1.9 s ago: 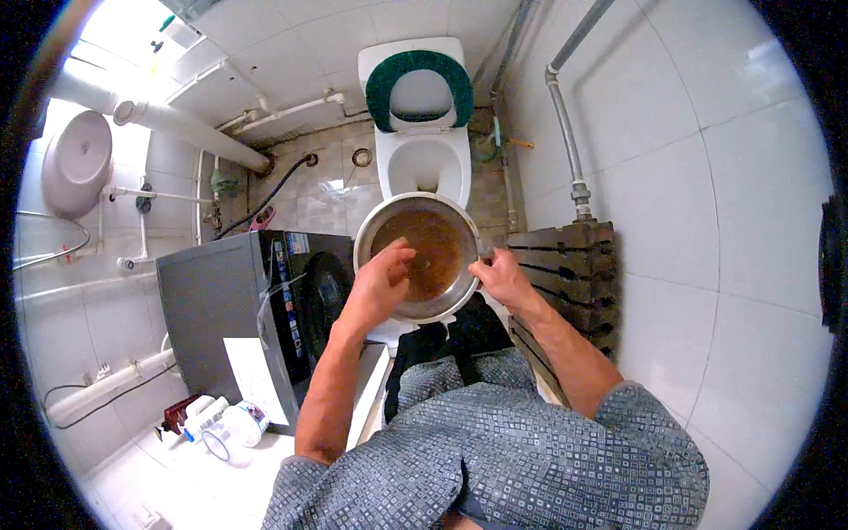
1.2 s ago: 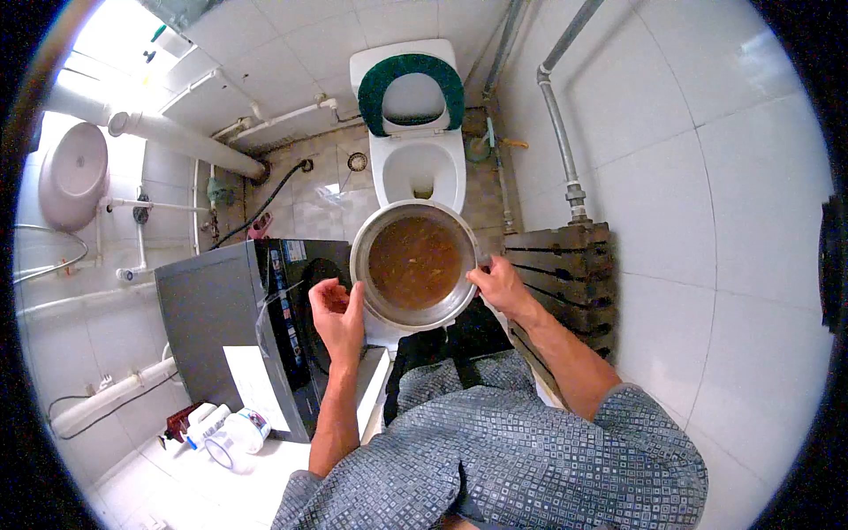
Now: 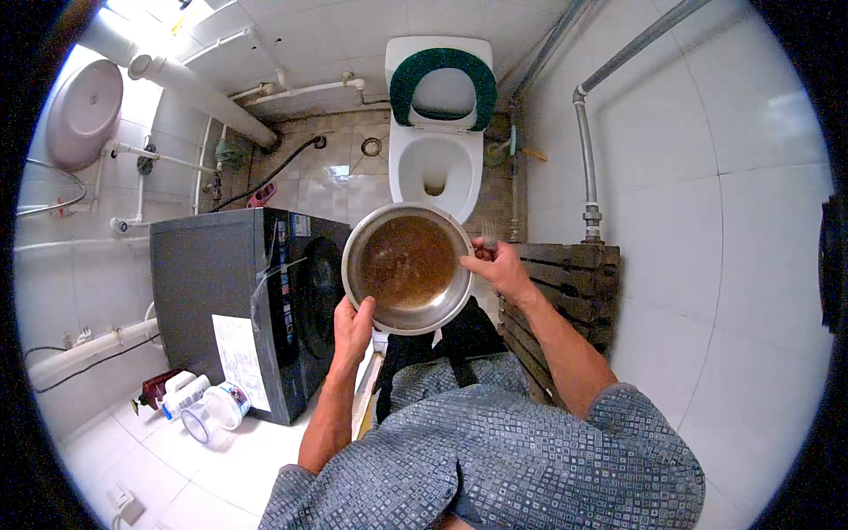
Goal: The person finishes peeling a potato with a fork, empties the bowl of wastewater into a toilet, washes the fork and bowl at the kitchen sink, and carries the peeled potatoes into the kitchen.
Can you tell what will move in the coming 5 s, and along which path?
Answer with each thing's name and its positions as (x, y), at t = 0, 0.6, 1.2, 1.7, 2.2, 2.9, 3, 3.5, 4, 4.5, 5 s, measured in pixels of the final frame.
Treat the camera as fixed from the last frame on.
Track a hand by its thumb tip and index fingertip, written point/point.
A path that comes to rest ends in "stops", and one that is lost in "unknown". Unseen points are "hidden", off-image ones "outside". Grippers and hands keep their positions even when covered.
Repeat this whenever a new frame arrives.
stainless steel bowl: (408, 268) (404, 265) (399, 243) (423, 242) (448, 223) (453, 206) (454, 204) (462, 187) (468, 186) (466, 178) (465, 189)
metal fork: (489, 245) (481, 206) hidden hidden (492, 226) (493, 199) (493, 193) (494, 179) (495, 165) (496, 151) (500, 172)
left hand: (370, 298)/(375, 292) (369, 297)/(374, 291) (372, 280)/(376, 274) (395, 280)/(396, 282) (338, 324)/(341, 325) (336, 348)/(338, 349) (335, 350)/(338, 351) (343, 371)/(347, 373) (348, 384)/(351, 386) (368, 417)/(369, 417) (375, 433)/(377, 434)
right hand: (465, 253)/(465, 253) (460, 202)/(455, 218) (427, 284)/(431, 273) (460, 272)/(459, 266) (480, 237)/(481, 238) (486, 211)/(490, 212) (482, 201)/(483, 204) (485, 161)/(494, 169) (481, 147)/(479, 156) (497, 165)/(499, 169) (496, 185)/(499, 188)

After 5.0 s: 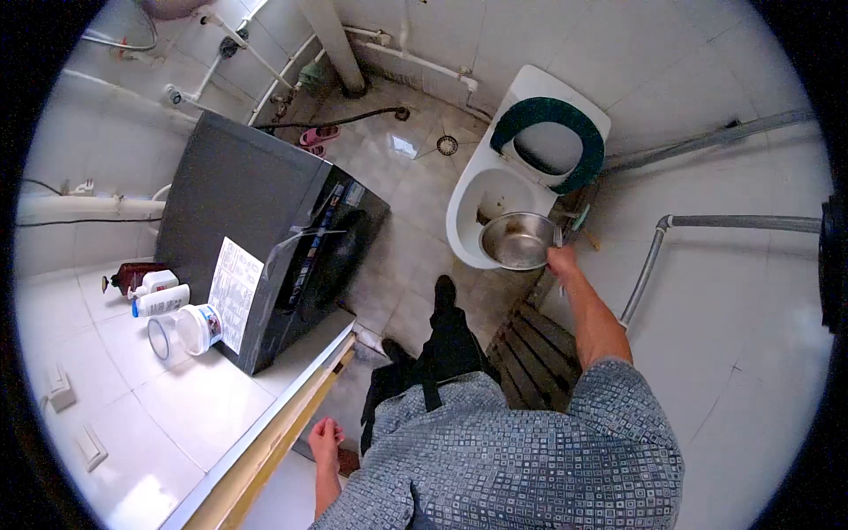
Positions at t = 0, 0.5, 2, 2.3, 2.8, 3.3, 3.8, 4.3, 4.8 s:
stainless steel bowl: (519, 241) (498, 271) (342, 454) (325, 487) (303, 505) (263, 492) (228, 476) (184, 443) (147, 390)
metal fork: (558, 244) hidden hidden hidden (295, 496) (254, 479) (224, 464) hidden hidden
yellow door with peeling paint: hidden hidden (188, 379) (188, 379) (188, 379) (188, 379) (191, 426) (176, 470) (145, 467)
left hand: (330, 420)/(330, 420) (324, 460)/(327, 458) (225, 528)/(218, 520) outside outside (206, 518)/(203, 515) (168, 491)/(164, 482) (149, 467)/(147, 459) (122, 412)/(120, 404)
right hand: (548, 253)/(549, 257) (524, 292)/(524, 286) (348, 442)/(357, 437) (329, 485)/(336, 479) (300, 502)/(304, 497) (261, 487)/(261, 480) (227, 472)/(228, 465) (185, 443)/(188, 437) (152, 397)/(156, 392)

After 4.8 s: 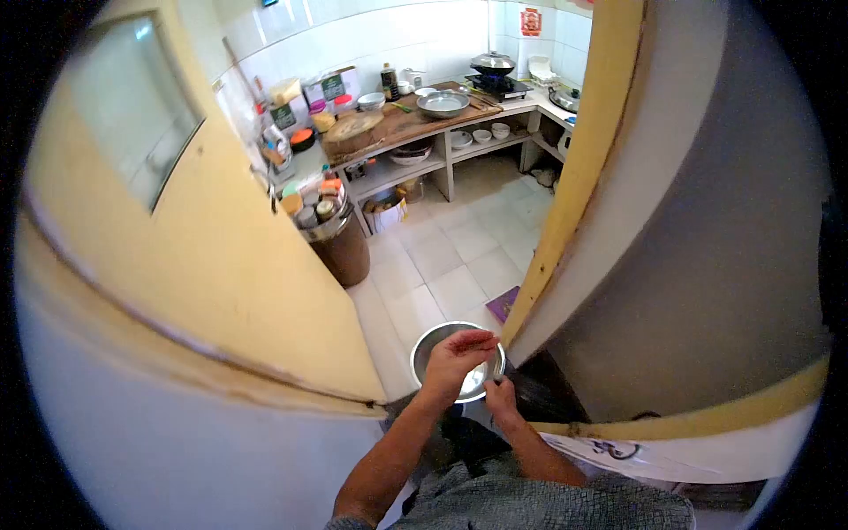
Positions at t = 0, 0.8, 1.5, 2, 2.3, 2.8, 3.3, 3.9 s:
stainless steel bowl: (458, 363) (452, 219) (476, 144) (470, 113) (463, 102) (462, 102) (455, 94) (451, 96)
metal fork: hidden hidden (501, 150) (492, 114) (484, 101) (483, 100) hidden hidden
left hand: (489, 352)/(488, 335) (428, 186)/(427, 185) (439, 131)/(437, 133) (426, 117)/(425, 118) (419, 113)/(418, 114) (416, 112)/(415, 114) (411, 115)/(410, 117) (405, 116)/(404, 118)
right hand: (483, 381)/(485, 380) (469, 233)/(469, 234) (493, 149)/(494, 153) (485, 115)/(485, 118) (477, 102)/(478, 106) (476, 100)/(479, 104) (469, 91)/(472, 95) (465, 91)/(470, 94)

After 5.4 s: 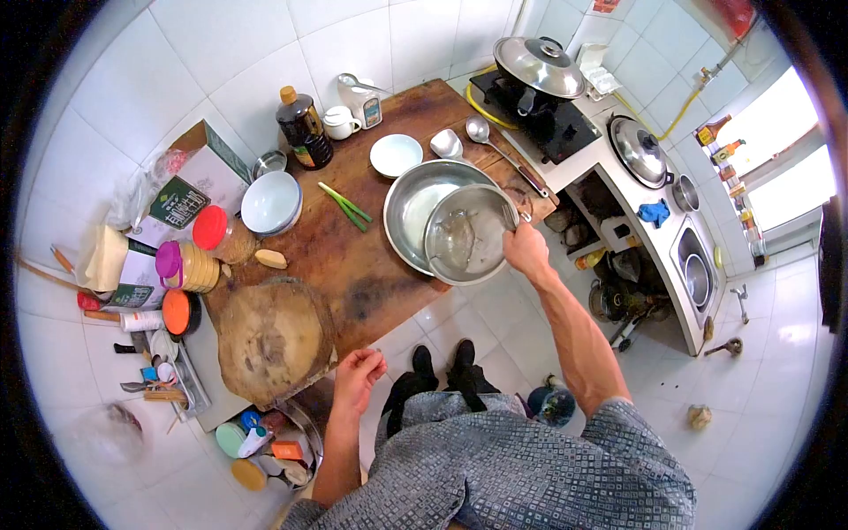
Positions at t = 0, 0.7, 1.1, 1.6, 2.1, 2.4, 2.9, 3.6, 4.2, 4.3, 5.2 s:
stainless steel bowl: (472, 235) (523, 271) (596, 396) (597, 477) outside outside outside outside outside outside outside
metal fork: hidden (574, 310) (612, 440) (590, 518) outside outside outside outside outside outside outside
left hand: (374, 354)/(372, 354) (400, 356)/(397, 354) (456, 378)/(453, 375) (527, 444)/(524, 439) (550, 460)/(547, 459) (557, 512)/(552, 512) outside outside outside outside outside
right hand: (511, 235)/(520, 229) (557, 308)/(553, 311) (602, 435)/(601, 434) (585, 510)/(584, 506) outside outside outside outside outside outside outside

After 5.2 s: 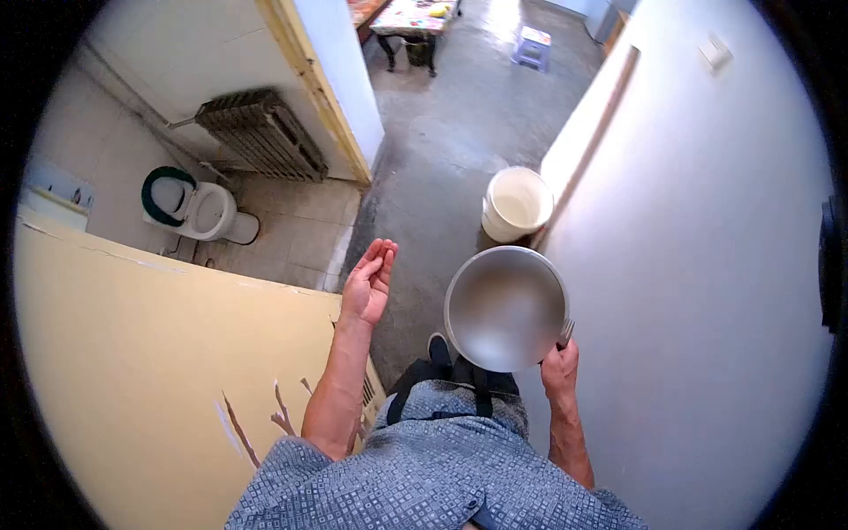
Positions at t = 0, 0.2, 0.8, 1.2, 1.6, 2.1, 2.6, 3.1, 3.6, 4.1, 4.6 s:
stainless steel bowl: (506, 309) (464, 249) (332, 149) (269, 142) (228, 166) (193, 139) (187, 160) (179, 169) (162, 170) (149, 181) (143, 158)
metal fork: (564, 338) (527, 263) (377, 121) (300, 107) (250, 125) (214, 112) (199, 133) (172, 145) (141, 152) hidden hidden
left hand: (378, 258)/(381, 242) (345, 233)/(346, 214) (268, 193)/(268, 190) (233, 185)/(232, 186) (200, 207)/(204, 201) (172, 212)/(175, 207) (179, 201)/(183, 196) (178, 192)/(181, 189) (172, 185)/(176, 180) (167, 182)/(173, 180) (158, 186)/(165, 188)
right hand: (546, 340)/(544, 329) (509, 268)/(506, 261) (366, 130)/(361, 130) (292, 118)/(291, 122) (243, 135)/(247, 140) (209, 120)/(210, 124) (195, 141)/(198, 142) (169, 149)/(175, 147) (144, 156)/(148, 153) (138, 165)/(135, 161) (147, 147)/(147, 141)

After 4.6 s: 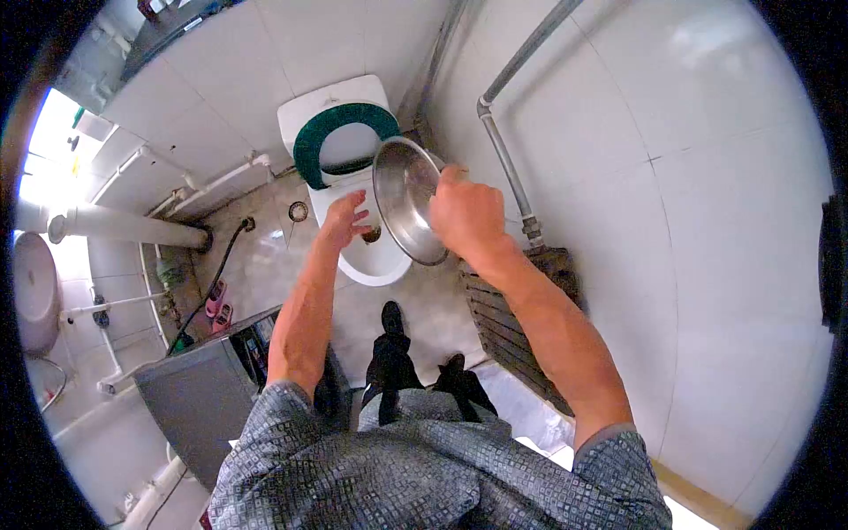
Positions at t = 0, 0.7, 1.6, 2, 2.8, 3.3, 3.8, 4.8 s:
stainless steel bowl: (411, 200) (450, 250) (445, 388) (433, 438) (464, 505) outside outside outside
metal fork: hidden (505, 265) (491, 359) (469, 397) (474, 492) outside outside outside
left hand: (359, 194)/(363, 192) (354, 234)/(351, 226) (420, 426)/(422, 430) (424, 474)/(428, 471) outside outside outside outside
right hand: (445, 197)/(457, 173) (492, 271)/(500, 270) (484, 372)/(483, 370) (465, 411)/(463, 404) (479, 497)/(486, 490) outside outside outside

